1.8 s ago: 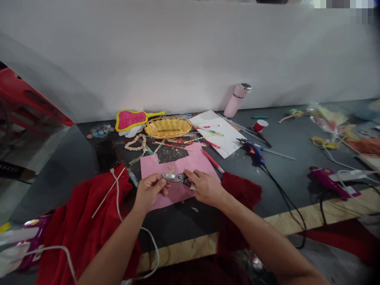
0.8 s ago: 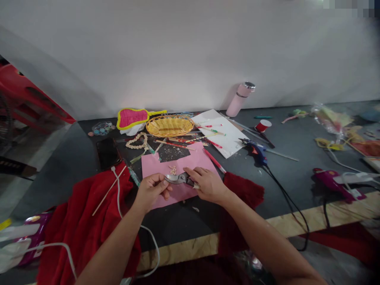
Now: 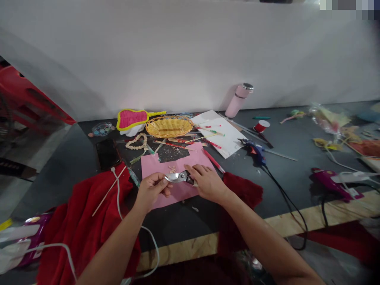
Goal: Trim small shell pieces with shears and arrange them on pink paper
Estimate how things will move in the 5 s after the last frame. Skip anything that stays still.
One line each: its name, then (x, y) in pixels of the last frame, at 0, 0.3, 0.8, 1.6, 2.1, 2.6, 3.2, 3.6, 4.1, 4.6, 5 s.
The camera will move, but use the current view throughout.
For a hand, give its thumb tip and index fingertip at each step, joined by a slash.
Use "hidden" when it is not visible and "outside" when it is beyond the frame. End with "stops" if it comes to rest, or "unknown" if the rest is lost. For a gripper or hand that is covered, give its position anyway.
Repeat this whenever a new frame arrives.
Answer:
metal pruning shears: (183, 177) (183, 177) (183, 179) (183, 176) (183, 178) (182, 179) (185, 176) (200, 159) (201, 159) (207, 156) (212, 152)
left hand: (170, 179)/(169, 183) (170, 180)/(169, 184) (169, 181)/(167, 186) (169, 180)/(169, 183) (169, 180)/(168, 186) (168, 179)/(166, 185) (163, 176)/(161, 181) (168, 176)/(167, 177) stops
right hand: (196, 181)/(185, 166) (198, 183)/(185, 165) (196, 186)/(184, 169) (195, 182)/(184, 166) (195, 185)/(184, 168) (193, 186)/(183, 172) (200, 180)/(188, 164) (200, 168)/(204, 151) (202, 166)/(206, 163) (205, 161)/(207, 160) (204, 162)/(206, 157)

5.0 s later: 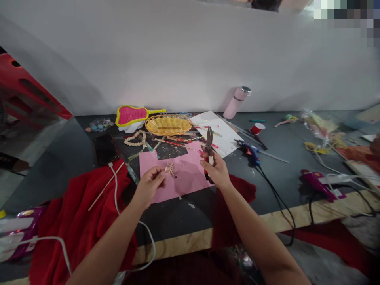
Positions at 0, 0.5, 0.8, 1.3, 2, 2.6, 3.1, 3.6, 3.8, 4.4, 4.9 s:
metal pruning shears: (210, 150) (197, 159) (179, 168) (178, 169) (178, 172) stops
right hand: (202, 160)/(203, 156) (197, 167)/(192, 162) (194, 179)/(184, 170) (190, 178)/(183, 170) (185, 179)/(183, 164) (187, 178)/(183, 165) (188, 183)/(182, 163) (187, 182)/(181, 167) (188, 181)/(181, 168) (189, 183)/(182, 168) (190, 185)/(182, 169)

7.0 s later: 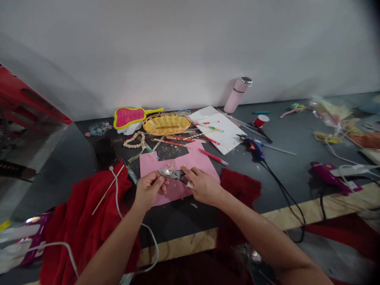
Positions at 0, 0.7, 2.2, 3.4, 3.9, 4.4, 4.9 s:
metal pruning shears: (178, 174) (179, 174) (179, 174) (181, 172) (201, 158) (197, 157) (200, 158)
small pale shell piece: (160, 173) (161, 175) (161, 174) (161, 174) (157, 167) (169, 175) (173, 179)
left hand: (165, 176)/(166, 182) (166, 179)/(166, 184) (167, 178)/(165, 183) (167, 176)/(166, 181) (157, 170)/(157, 170) (169, 180)/(171, 179) (171, 182)/(174, 180)
right hand: (190, 184)/(181, 169) (196, 183)/(182, 164) (194, 183)/(183, 164) (194, 178)/(185, 161) (202, 164)/(202, 147) (191, 166)/(188, 167) (178, 181)/(174, 181)

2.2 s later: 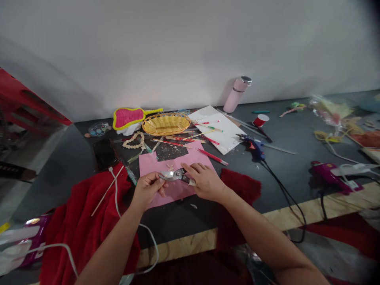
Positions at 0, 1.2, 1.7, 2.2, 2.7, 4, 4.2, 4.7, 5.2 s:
metal pruning shears: (179, 174) (180, 172) (200, 158) (197, 157) (200, 159) stops
small pale shell piece: (160, 175) (160, 175) (156, 168) (168, 176) (172, 179) hidden hidden hidden hidden
left hand: (166, 179)/(164, 184) (166, 177)/(165, 182) (156, 170)/(156, 171) (168, 181)/(170, 179) (170, 182)/(173, 181) (164, 175)/(165, 174) (163, 175)/(164, 174) (156, 172)/(157, 171) (155, 172)/(156, 170)
right hand: (194, 183)/(182, 164) (194, 179)/(184, 161) (202, 164)/(202, 148) (191, 166)/(187, 167) (177, 181)/(174, 181) (179, 171)/(174, 168) (181, 170)/(174, 165) (189, 192)/(181, 182) (186, 187)/(180, 178)

